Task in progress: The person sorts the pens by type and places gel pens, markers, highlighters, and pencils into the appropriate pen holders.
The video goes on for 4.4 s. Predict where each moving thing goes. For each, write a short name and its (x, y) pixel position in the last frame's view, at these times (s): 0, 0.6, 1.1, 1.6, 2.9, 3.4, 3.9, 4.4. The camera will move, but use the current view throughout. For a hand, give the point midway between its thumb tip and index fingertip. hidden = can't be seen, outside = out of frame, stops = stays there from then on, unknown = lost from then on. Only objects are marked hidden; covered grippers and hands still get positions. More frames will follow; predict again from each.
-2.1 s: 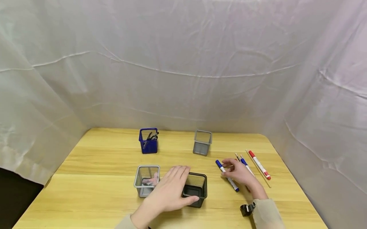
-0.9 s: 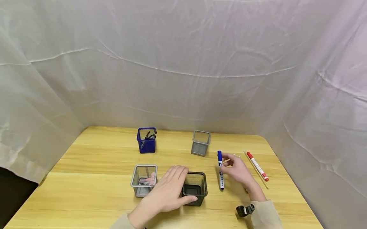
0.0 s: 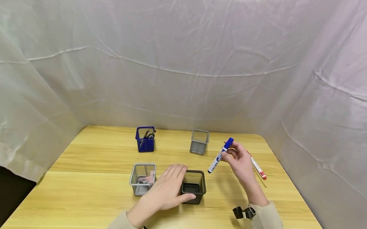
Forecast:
white marker with blue cap: (220, 155) (211, 160) (201, 168) (199, 171) (199, 178) stops
right hand: (223, 148) (214, 153) (203, 162) (200, 166) (205, 161) (220, 151) (233, 152) (236, 161)

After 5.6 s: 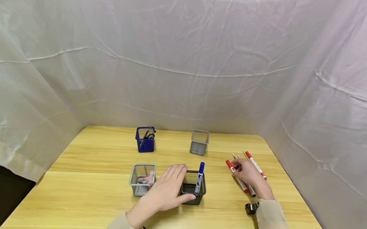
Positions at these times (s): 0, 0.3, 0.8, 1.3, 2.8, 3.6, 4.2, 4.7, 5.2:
white marker with red cap: (237, 176) (236, 176) (236, 174) (234, 170) (222, 163) (210, 166) (204, 172) (202, 175) (199, 181)
right hand: (233, 169) (232, 171) (231, 168) (230, 163) (221, 155) (214, 158) (207, 164) (203, 168) (200, 174)

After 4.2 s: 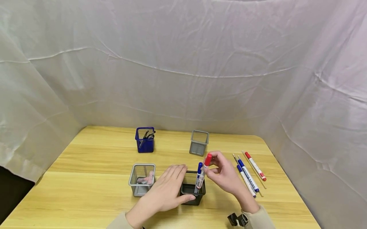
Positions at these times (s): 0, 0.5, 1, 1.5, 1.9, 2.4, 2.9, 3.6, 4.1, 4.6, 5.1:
white marker with red cap: (204, 172) (201, 176) (199, 181) stops
right hand: (206, 165) (202, 169) (199, 174) (199, 170) (205, 162) (219, 154) (236, 149) (240, 162) (240, 168) (237, 171) (236, 171)

